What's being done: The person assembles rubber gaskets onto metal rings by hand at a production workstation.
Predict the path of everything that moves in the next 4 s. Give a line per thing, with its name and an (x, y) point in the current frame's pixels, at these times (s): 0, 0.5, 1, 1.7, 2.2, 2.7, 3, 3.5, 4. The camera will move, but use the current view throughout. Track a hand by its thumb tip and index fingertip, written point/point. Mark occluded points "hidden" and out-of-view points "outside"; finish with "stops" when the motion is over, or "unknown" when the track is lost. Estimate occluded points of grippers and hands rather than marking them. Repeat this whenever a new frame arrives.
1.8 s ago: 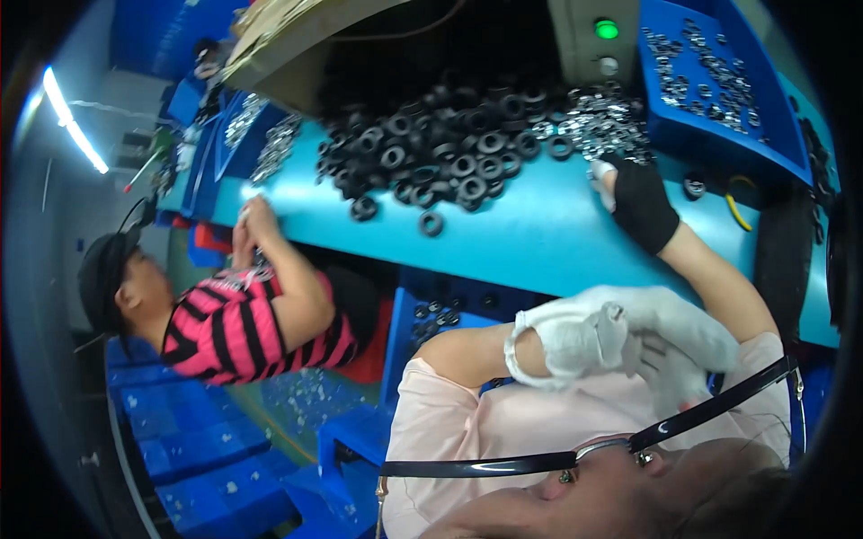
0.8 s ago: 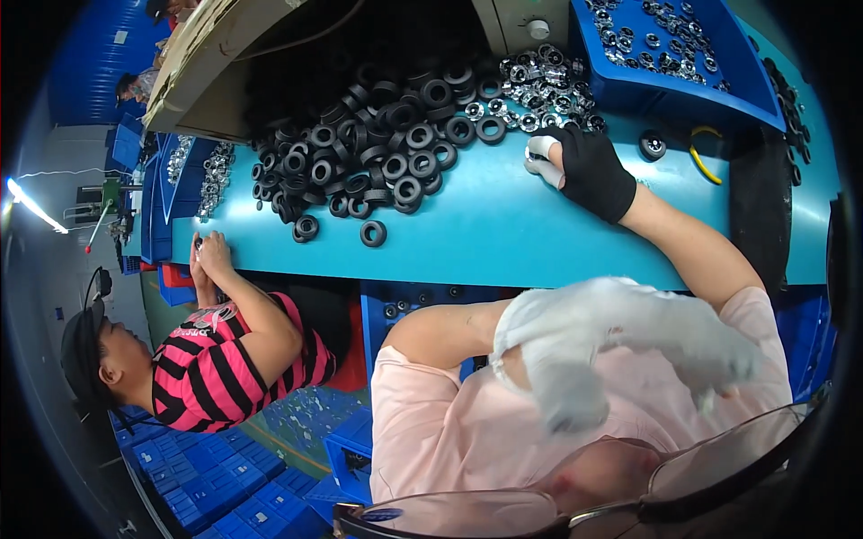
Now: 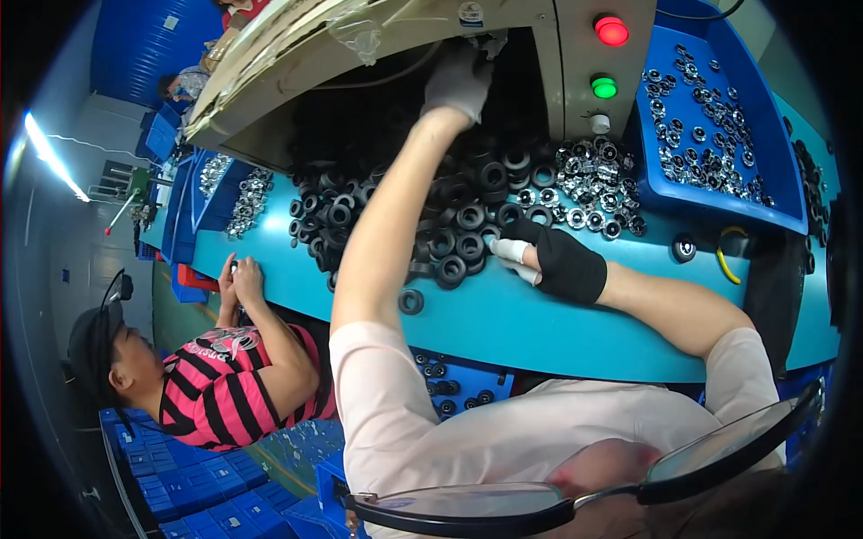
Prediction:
black rubber gasket: hidden hidden hidden (496, 170) (509, 178) (496, 176) (514, 175) (497, 173) (501, 174)
left hand: (491, 67)/(476, 44) (487, 34)/(474, 15) (457, 31)/(459, 19) (468, 159)/(493, 147) (482, 162)/(509, 159) (480, 161)/(491, 149) (491, 167)/(524, 173) (466, 161)/(512, 158) (470, 162)/(511, 157)
right hand: (515, 268)/(494, 250) (527, 280)/(489, 253) (513, 266)/(487, 240) (536, 189)/(533, 156) (536, 180)/(530, 152) (534, 186)/(528, 157) (533, 190)/(527, 162) (535, 183)/(529, 152) (540, 184)/(538, 156)

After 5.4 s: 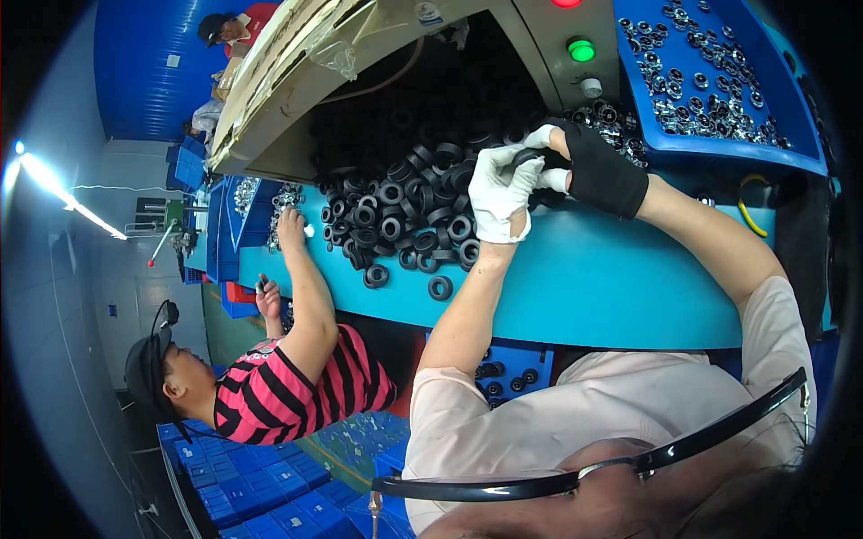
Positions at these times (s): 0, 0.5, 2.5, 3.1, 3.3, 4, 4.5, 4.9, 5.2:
black rubber gasket: (527, 159) (527, 153) (530, 149) (529, 153) (527, 155) (461, 189) hidden hidden hidden
left hand: (535, 161)/(522, 152) (534, 152)/(521, 146) (500, 147)/(515, 141) (517, 147)/(524, 155) (501, 145)/(526, 153) (439, 194)/(461, 192) (490, 375)/(484, 361) (502, 436)/(657, 382) (565, 424)/(666, 370)
right hand: (542, 176)/(535, 152) (540, 175)/(530, 144) (533, 171)/(523, 134) (534, 177)/(511, 137) (535, 179)/(513, 139) (569, 175)/(561, 154) (542, 165)/(537, 165) (531, 167)/(530, 163) (545, 160)/(543, 161)

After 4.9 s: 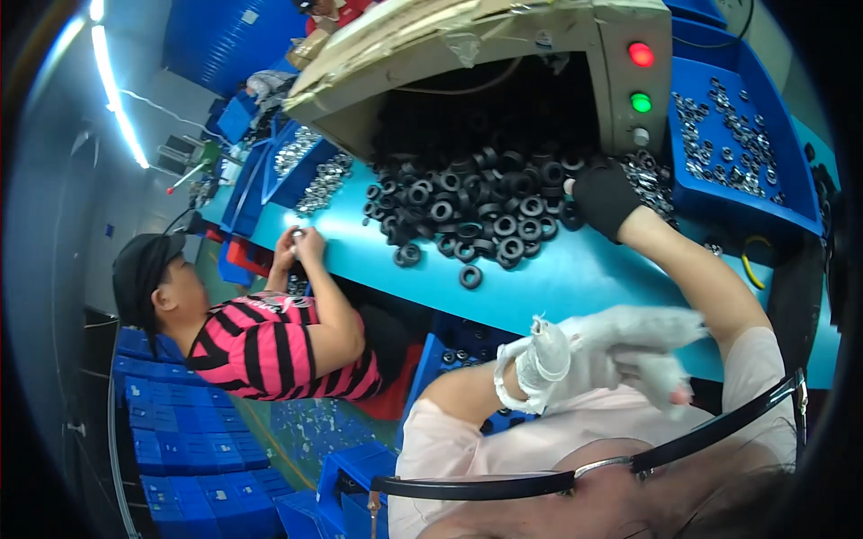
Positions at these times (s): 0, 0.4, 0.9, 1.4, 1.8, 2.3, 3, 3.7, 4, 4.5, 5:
left hand: (584, 334)/(696, 314) (629, 340)/(702, 304) (645, 315)/(710, 306) (584, 171)/(591, 158) (542, 82)/(537, 62) (531, 80)/(528, 74) (508, 44)/(525, 41) (572, 151)/(565, 130) (572, 152)/(561, 126) (569, 146)/(576, 137) (546, 140)/(583, 146)
right hand: (580, 193)/(579, 191) (593, 190)/(590, 192) (579, 210)/(565, 191) (581, 257)/(580, 250) (577, 263)/(572, 249) (588, 256)/(570, 231) (588, 261)/(582, 248) (597, 205)/(594, 187) (599, 164)/(598, 143) (596, 174)/(592, 149) (602, 163)/(599, 141)

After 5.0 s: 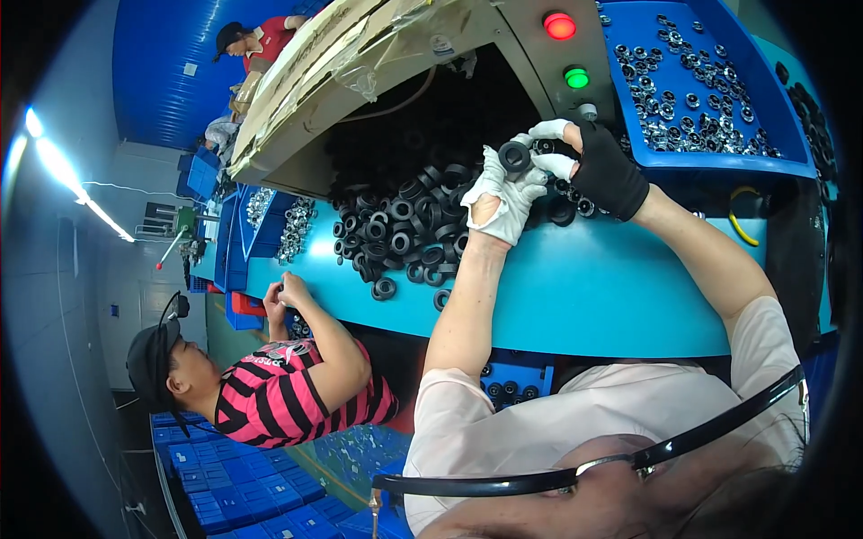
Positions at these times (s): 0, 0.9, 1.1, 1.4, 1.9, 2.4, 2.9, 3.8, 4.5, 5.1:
black rubber gasket: (514, 156) (511, 157) (515, 158) (525, 159) (519, 157) (520, 156) (518, 157) (524, 163) (528, 161) (538, 167)
chrome metal ring: (545, 146) (543, 150) (541, 154) (545, 152) (543, 150) (545, 149) (541, 155) (545, 134) (536, 163) hidden
left hand: (480, 150)/(522, 143) (474, 149)/(519, 143) (480, 148)/(522, 144) (506, 152)/(525, 143) (493, 148)/(515, 142) (497, 151)/(516, 143) (496, 146)/(511, 134) (506, 157)/(510, 140) (516, 158)/(512, 139) (544, 176)/(532, 158)
right hand: (543, 161)/(534, 137) (543, 165)/(534, 138) (543, 165)/(532, 140) (544, 163)/(533, 142) (544, 161)/(534, 138) (544, 159)/(536, 137) (543, 164)/(533, 143) (547, 153)/(532, 121) (537, 176)/(528, 149) (545, 189)/(543, 160)

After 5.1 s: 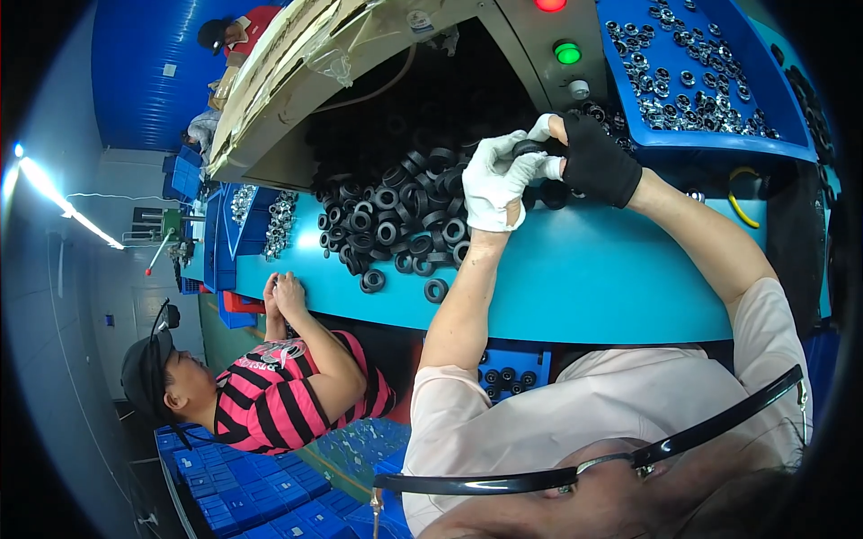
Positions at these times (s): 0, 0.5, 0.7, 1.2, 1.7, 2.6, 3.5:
black rubber gasket: (529, 148) (537, 145) (540, 146) (521, 147) (528, 152) (500, 280) hidden
left hand: (536, 157)/(522, 138) (518, 144)/(524, 140) (521, 147)/(530, 144) (525, 148)/(513, 136) (502, 140)/(520, 144) (491, 275)/(497, 259) (474, 182)/(479, 164)
right hand: (538, 170)/(534, 140) (533, 162)/(536, 143) (534, 161)/(538, 145) (534, 173)/(525, 136) (534, 170)/(514, 126) (616, 191)/(614, 174) (549, 245)/(538, 218)

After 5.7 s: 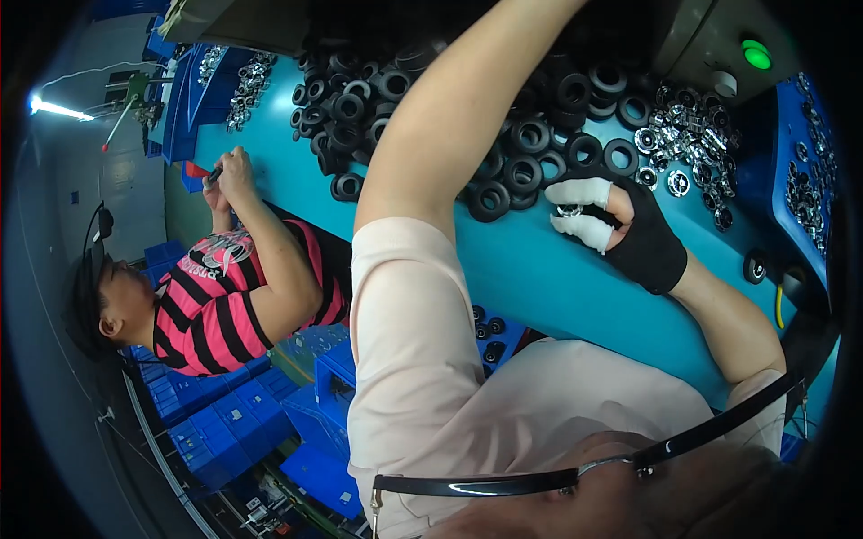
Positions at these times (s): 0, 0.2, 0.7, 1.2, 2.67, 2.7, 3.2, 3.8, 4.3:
black rubber gasket: hidden hidden (623, 48) (607, 94) (611, 87) (608, 88) (606, 87) (604, 79) (603, 77)
chrome metal ring: (569, 209) (560, 208) (581, 224) (664, 111) (652, 103) (645, 101) (655, 107) (644, 93) (646, 90)
right hand: (561, 231)/(549, 203) (557, 229)/(543, 192) (571, 239)/(567, 200) (650, 128)/(658, 80) (646, 122)/(652, 81) (642, 122)/(648, 79) (650, 126)/(651, 83) (637, 110)/(632, 78) (637, 110)/(631, 72)

